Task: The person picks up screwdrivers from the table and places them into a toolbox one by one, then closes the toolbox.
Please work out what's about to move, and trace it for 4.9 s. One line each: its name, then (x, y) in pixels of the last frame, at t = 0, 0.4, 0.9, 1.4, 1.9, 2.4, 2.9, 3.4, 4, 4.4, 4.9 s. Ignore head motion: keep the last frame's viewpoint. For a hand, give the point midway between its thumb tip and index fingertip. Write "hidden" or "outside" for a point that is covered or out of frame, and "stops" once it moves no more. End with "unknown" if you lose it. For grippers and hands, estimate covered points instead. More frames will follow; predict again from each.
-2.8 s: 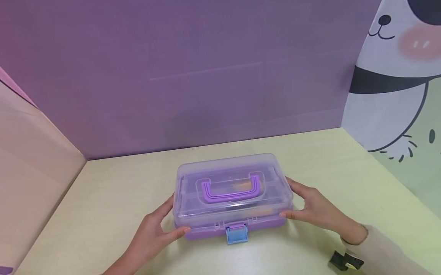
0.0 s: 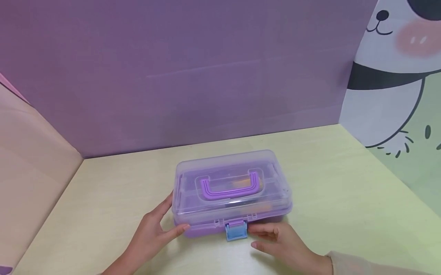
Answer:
right hand: (243, 233) (241, 233) (244, 236) (245, 240) (244, 236) (243, 232) (242, 226) stops

